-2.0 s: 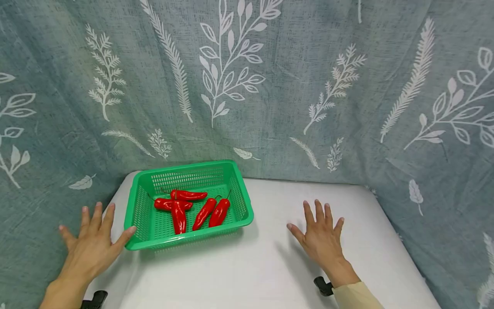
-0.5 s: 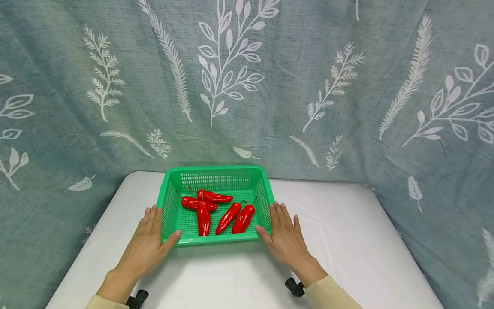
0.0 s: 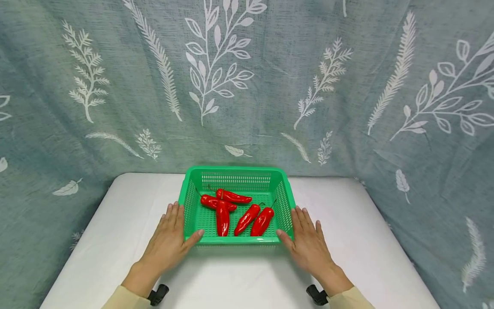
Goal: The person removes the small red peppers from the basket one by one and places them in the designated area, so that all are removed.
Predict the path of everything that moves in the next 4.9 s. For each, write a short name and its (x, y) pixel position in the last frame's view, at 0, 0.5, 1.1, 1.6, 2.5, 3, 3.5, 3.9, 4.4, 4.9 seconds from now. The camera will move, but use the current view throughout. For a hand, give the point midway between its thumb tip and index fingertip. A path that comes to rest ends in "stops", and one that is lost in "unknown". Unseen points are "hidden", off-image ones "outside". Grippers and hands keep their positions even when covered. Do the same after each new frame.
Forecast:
right hand: (289, 216) (291, 215) (290, 210) (267, 193) (231, 192) (228, 200) (222, 204) (220, 203) (215, 216) (214, 210)

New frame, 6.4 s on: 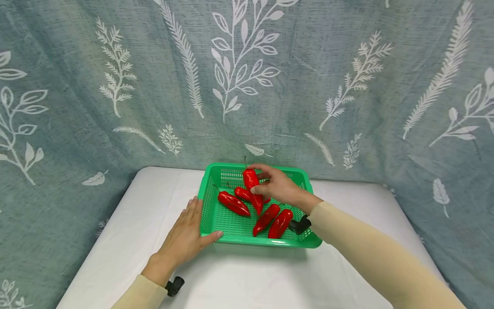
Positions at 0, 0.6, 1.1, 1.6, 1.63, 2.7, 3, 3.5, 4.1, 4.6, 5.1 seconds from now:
red pepper: (254, 189) (266, 188) (280, 196) (292, 199) (292, 199) (310, 201) (316, 201) (329, 199) (337, 203) (330, 211) (328, 214)
right hand: (254, 178) (266, 177) (280, 182) (292, 185) (293, 185) (311, 186) (316, 186) (329, 184) (336, 189) (330, 198) (327, 202)

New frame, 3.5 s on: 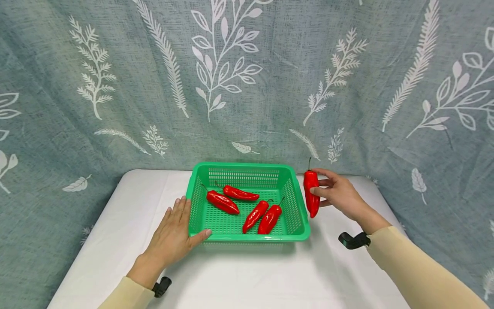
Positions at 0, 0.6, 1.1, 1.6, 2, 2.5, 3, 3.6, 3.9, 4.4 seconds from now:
red pepper: (312, 192) (321, 196) (315, 204) (313, 207) (313, 207) (315, 208) (309, 202) stops
right hand: (314, 178) (322, 183) (316, 193) (314, 196) (315, 197) (317, 196) (320, 193) (308, 174) (276, 169) (238, 173)

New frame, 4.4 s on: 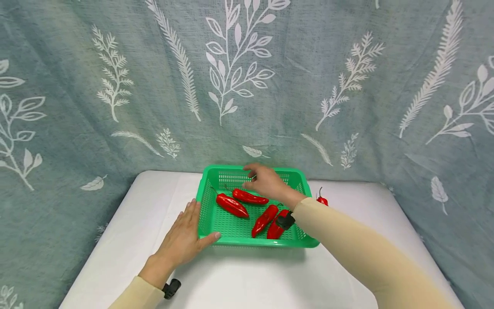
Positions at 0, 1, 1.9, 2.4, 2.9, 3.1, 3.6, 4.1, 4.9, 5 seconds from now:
red pepper: (232, 206) (230, 207) (229, 204) (233, 201) (241, 198) (246, 198) (262, 197) (276, 197) (294, 193) (297, 193)
right hand: (249, 176) (229, 192) (228, 194) (233, 191) (240, 188) (245, 187) (261, 186) (274, 185) (294, 181) (296, 180)

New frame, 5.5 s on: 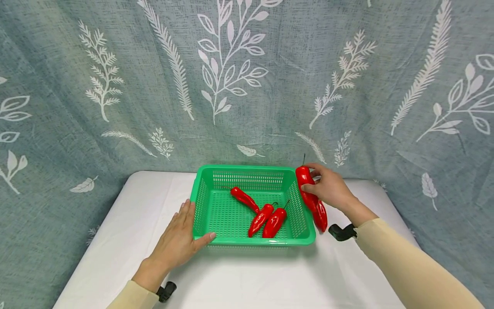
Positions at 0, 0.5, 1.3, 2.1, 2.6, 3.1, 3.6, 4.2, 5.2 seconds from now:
red pepper: (307, 188) (322, 188) (332, 192) (334, 205) (333, 210) stops
right hand: (306, 175) (322, 175) (330, 180) (335, 194) (335, 199) (334, 201) (334, 203) (337, 196) (317, 178)

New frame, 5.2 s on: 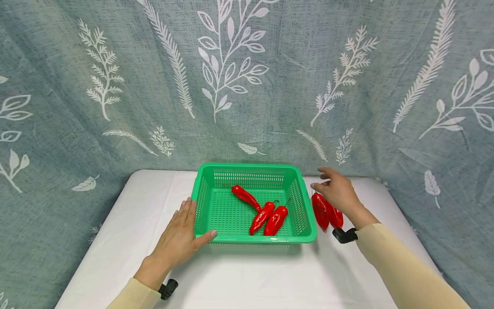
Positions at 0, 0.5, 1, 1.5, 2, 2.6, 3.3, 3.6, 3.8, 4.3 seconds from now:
red pepper: (245, 197) (245, 197) (245, 197) (245, 197) (245, 197) (246, 199) (240, 196) (240, 188) (242, 188) (249, 187)
right hand: (318, 176) (288, 167) (256, 173) (246, 177) (245, 180) (244, 187) (241, 192) (238, 184) (239, 182) (246, 178)

